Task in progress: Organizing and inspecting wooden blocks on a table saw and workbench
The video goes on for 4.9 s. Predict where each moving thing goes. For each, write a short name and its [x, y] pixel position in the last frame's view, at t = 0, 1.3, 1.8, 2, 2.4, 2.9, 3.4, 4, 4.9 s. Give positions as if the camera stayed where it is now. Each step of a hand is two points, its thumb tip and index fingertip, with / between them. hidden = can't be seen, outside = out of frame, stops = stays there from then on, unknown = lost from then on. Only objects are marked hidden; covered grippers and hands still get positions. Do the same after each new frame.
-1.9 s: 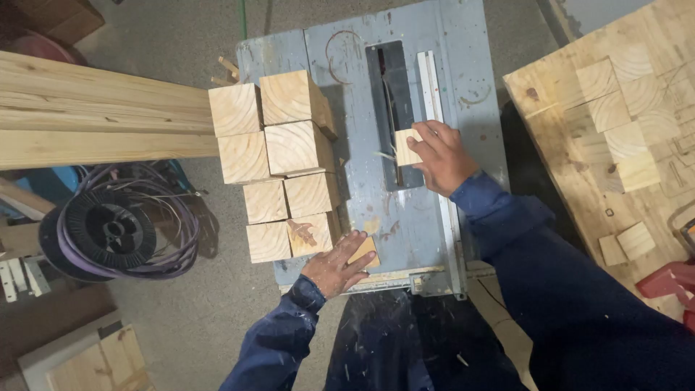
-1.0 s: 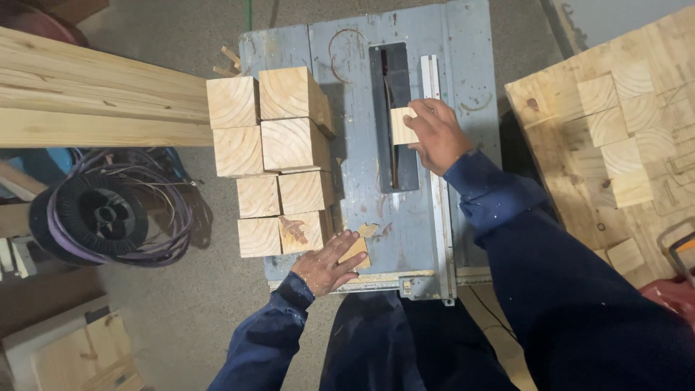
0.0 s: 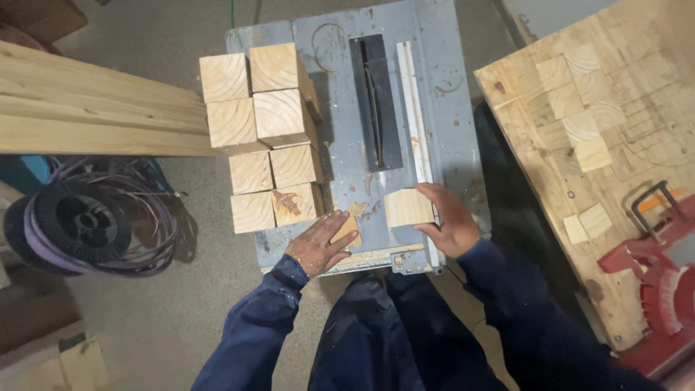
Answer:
pale wooden cube: [408, 207] [399, 190] [394, 173] [394, 167] [395, 162] [394, 218] [393, 228] [366, 180] [370, 170]
left hand: [351, 254]/[358, 233] [369, 231]/[361, 204] [361, 240]/[364, 222] [361, 239]/[364, 221] [360, 238]/[363, 220] [375, 251]/[350, 204] [395, 250]/[375, 208] [356, 199]/[356, 160] [356, 187]/[360, 150]
right hand: [416, 225]/[421, 187] [400, 208]/[396, 173] [399, 190]/[393, 156] [398, 185]/[393, 150] [401, 182]/[392, 146] [409, 236]/[410, 193] [397, 254]/[407, 208] [359, 220]/[368, 198] [351, 213]/[371, 186]

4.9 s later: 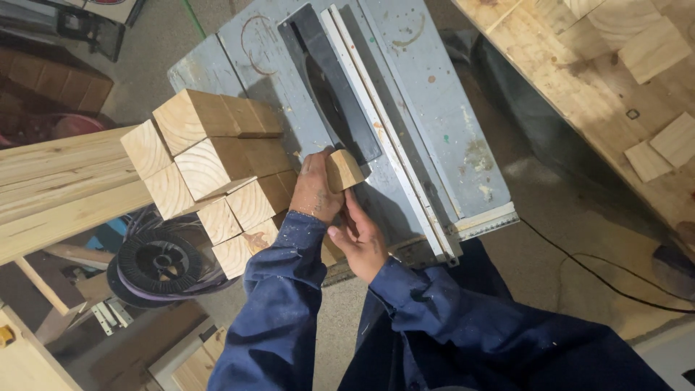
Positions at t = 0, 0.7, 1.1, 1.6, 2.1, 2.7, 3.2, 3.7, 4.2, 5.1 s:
pale wooden cube: [343, 171] [329, 146] [321, 130] [313, 119] [332, 151] [357, 236] [337, 331] [332, 346] [361, 273] [358, 216]
left hand: [338, 191]/[330, 149] [325, 168]/[319, 125] [325, 152]/[310, 113] [318, 142]/[297, 98] [333, 170]/[318, 131] [360, 262]/[338, 217] [337, 357]/[320, 301] [338, 361]/[322, 312] [366, 314]/[330, 260] [366, 239]/[328, 207]
right hand: [328, 229]/[348, 189] [315, 205]/[335, 164] [309, 195]/[326, 151] [296, 174]/[319, 131] [315, 207]/[336, 169] [358, 306]/[363, 266] [364, 359]/[380, 308] [349, 381]/[341, 335] [370, 301]/[382, 237] [367, 242]/[375, 194]

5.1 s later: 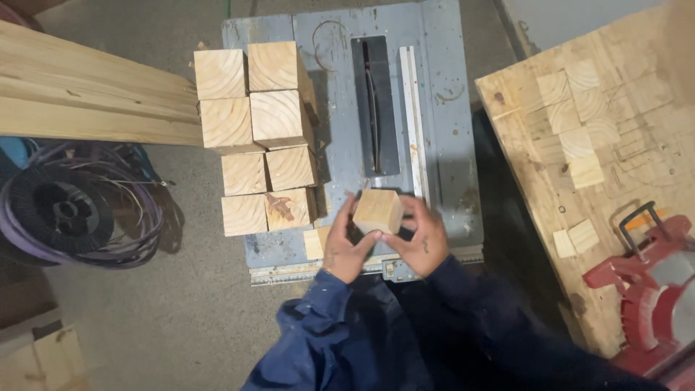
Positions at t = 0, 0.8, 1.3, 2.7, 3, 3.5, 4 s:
pale wooden cube: [378, 211] [363, 182] [366, 177] [359, 137] [361, 122] [363, 151] [371, 187]
left hand: [380, 232]/[350, 195] [348, 197]/[361, 161] [347, 192]/[359, 162] [347, 154]/[352, 120] [347, 140]/[353, 106] [348, 166]/[354, 135] [353, 202]/[361, 168]
right hand: [379, 236]/[399, 196] [348, 223]/[360, 200] [350, 220]/[363, 194] [341, 173]/[358, 150] [331, 156]/[357, 134] [339, 192]/[362, 162] [338, 231]/[368, 201]

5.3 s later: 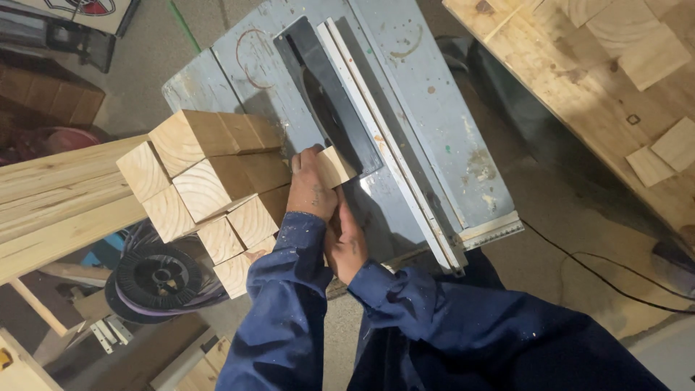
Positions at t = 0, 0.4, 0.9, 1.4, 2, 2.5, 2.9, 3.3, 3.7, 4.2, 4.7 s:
pale wooden cube: [335, 166] [321, 151] [319, 144] [370, 231] [384, 386] [445, 370] outside [673, 33] [689, 30] [657, 42] [676, 26]
left hand: [325, 187]/[320, 150] [318, 169]/[310, 132] [317, 167]/[307, 128] [364, 243]/[357, 209] outside/[360, 386] outside/[437, 366] [478, 281]/[459, 227] [496, 268]/[473, 217] [597, 195]/[581, 153] [616, 102]/[551, 71] [592, 14]/[506, 31]
right hand: [321, 221]/[334, 185] [306, 204]/[325, 168] [298, 201]/[320, 159] [344, 299]/[367, 253] outside/[385, 332] [477, 376]/[453, 319] outside outside [677, 57]/outside [650, 72]/outside [692, 0]/outside

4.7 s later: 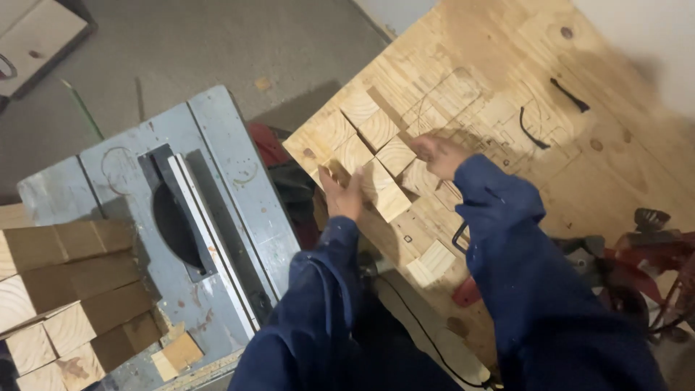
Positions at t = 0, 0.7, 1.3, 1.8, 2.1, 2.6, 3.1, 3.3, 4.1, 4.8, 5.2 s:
wooden cube with rough face: [17, 301] [17, 301] [17, 301] [17, 301] [7, 306] outside outside outside outside outside outside
yellowish wooden cube: hidden hidden hidden hidden hidden hidden outside outside [96, 351] [34, 370] [52, 348]
left hand: [362, 169]/[321, 167] [384, 188]/[337, 181] [354, 140]/[349, 135] [133, 352]/[102, 334] [48, 308]/[8, 312] outside/[9, 341] outside outside outside outside outside
right hand: [430, 164]/[408, 141] [414, 149]/[431, 141] [392, 126]/[384, 107] [328, 255]/[331, 237] outside/[279, 385] outside outside outside [141, 328]/[143, 317] [81, 363]/[58, 340] [87, 368]/[66, 332]

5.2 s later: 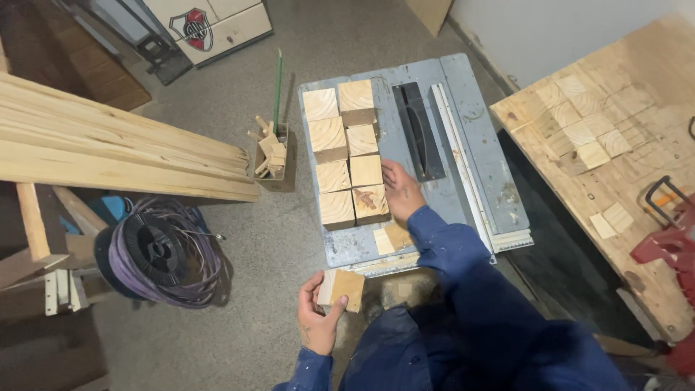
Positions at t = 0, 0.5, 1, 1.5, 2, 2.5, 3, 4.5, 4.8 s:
wooden cube with rough face: [341, 290] [371, 286] [420, 276] [467, 227] [459, 191] [456, 194] [454, 184] [445, 161] [444, 158]
thin tan wood slice: [397, 236] [397, 236] [397, 236] [400, 228] [358, 248] [361, 243] stops
thin pale wood slice: [382, 242] [382, 242] [382, 242] [383, 239] [339, 253] [342, 247] stops
left hand: [343, 297]/[320, 277] [346, 285]/[367, 272] [415, 286]/[402, 259] [427, 251]/[418, 232] [365, 271]/[367, 253] [438, 224]/[426, 204] [443, 205]/[436, 197] [437, 246]/[439, 234] [436, 249]/[439, 236]
right hand: [386, 192]/[380, 161] [408, 318]/[406, 263] [430, 299]/[437, 256] [459, 246]/[464, 213] [457, 211]/[455, 187] [457, 203]/[452, 185] [457, 205]/[459, 169] [445, 179]/[447, 162] [443, 175]/[447, 159]

